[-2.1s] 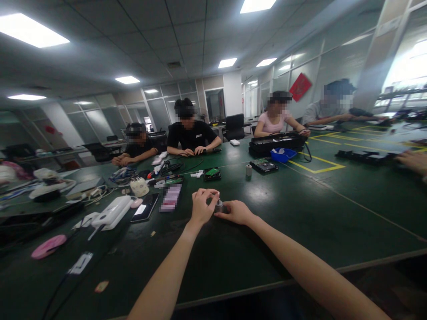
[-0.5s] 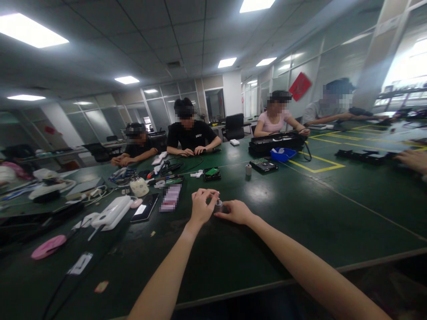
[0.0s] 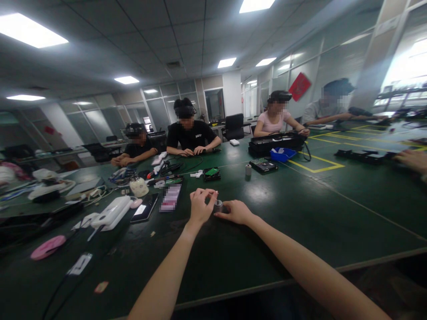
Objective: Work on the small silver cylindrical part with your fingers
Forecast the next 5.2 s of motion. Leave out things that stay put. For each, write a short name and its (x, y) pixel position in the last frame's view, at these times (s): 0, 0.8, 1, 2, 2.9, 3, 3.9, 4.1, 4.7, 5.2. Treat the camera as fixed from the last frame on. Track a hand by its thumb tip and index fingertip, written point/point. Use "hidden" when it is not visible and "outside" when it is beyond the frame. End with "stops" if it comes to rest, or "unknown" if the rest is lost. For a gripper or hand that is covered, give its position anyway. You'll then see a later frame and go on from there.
left hand: (216, 193)/(217, 194) (218, 194)/(220, 195) (217, 194)/(219, 195) (219, 201)/(218, 195) (202, 205)/(200, 200) (202, 205)/(200, 202) (217, 199)/(217, 198) (218, 200)/(218, 198) (224, 213)/(220, 206) (224, 217)/(223, 208)
right hand: (215, 215)/(223, 213) (215, 215)/(223, 213) (215, 215)/(224, 213) (216, 214)/(224, 213) (216, 214)/(225, 213) (216, 214)/(224, 212) (217, 213)/(223, 212) (217, 213)/(222, 211) (230, 202)/(217, 198) (229, 197)/(222, 200)

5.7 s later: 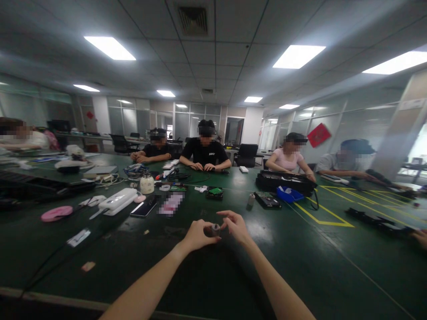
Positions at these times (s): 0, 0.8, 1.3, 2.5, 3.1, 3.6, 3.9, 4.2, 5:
right hand: (223, 219)/(216, 214) (224, 227)/(223, 221) (222, 222)/(222, 216) (214, 225)/(213, 218) (224, 231)/(222, 224) (216, 222)/(214, 216) stops

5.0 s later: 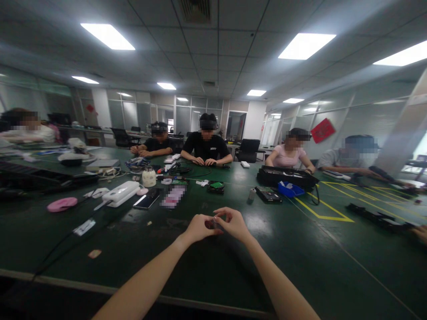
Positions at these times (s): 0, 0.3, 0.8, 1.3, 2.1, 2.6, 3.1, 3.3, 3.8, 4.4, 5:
right hand: (216, 217)/(214, 211) (225, 214)/(225, 211) (223, 214)/(222, 211) (217, 216)/(214, 213) (230, 211)/(231, 220) (220, 217)/(216, 216) (225, 217)/(224, 215) (226, 221)/(225, 216) (221, 213)/(221, 207) (216, 219)/(213, 212) (216, 216)/(215, 210)

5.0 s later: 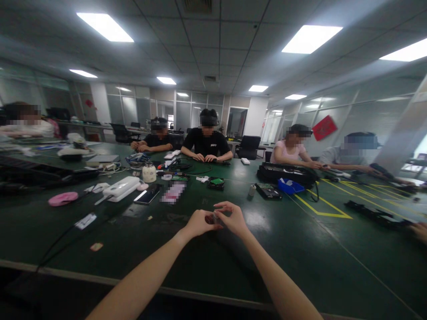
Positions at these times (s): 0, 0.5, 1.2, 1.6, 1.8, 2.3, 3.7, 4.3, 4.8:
right hand: (216, 211)/(215, 206) (227, 217)/(225, 208) (216, 212)/(214, 206) (217, 212)/(213, 206) (220, 207)/(218, 200) (223, 207)/(223, 200) (217, 212)/(214, 205) (217, 213)/(215, 206) (227, 216)/(225, 211)

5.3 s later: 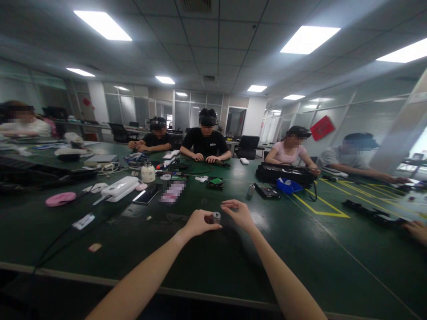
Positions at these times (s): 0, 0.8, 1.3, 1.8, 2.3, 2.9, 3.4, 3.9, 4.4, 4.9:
right hand: (222, 208)/(222, 205) (219, 209)/(218, 204) (216, 213)/(215, 206) (224, 210)/(225, 207) (224, 212)/(224, 207) (216, 211)/(215, 206) (217, 209)/(217, 203) (218, 210)/(217, 205) (216, 212)/(215, 207) (215, 213)/(214, 206)

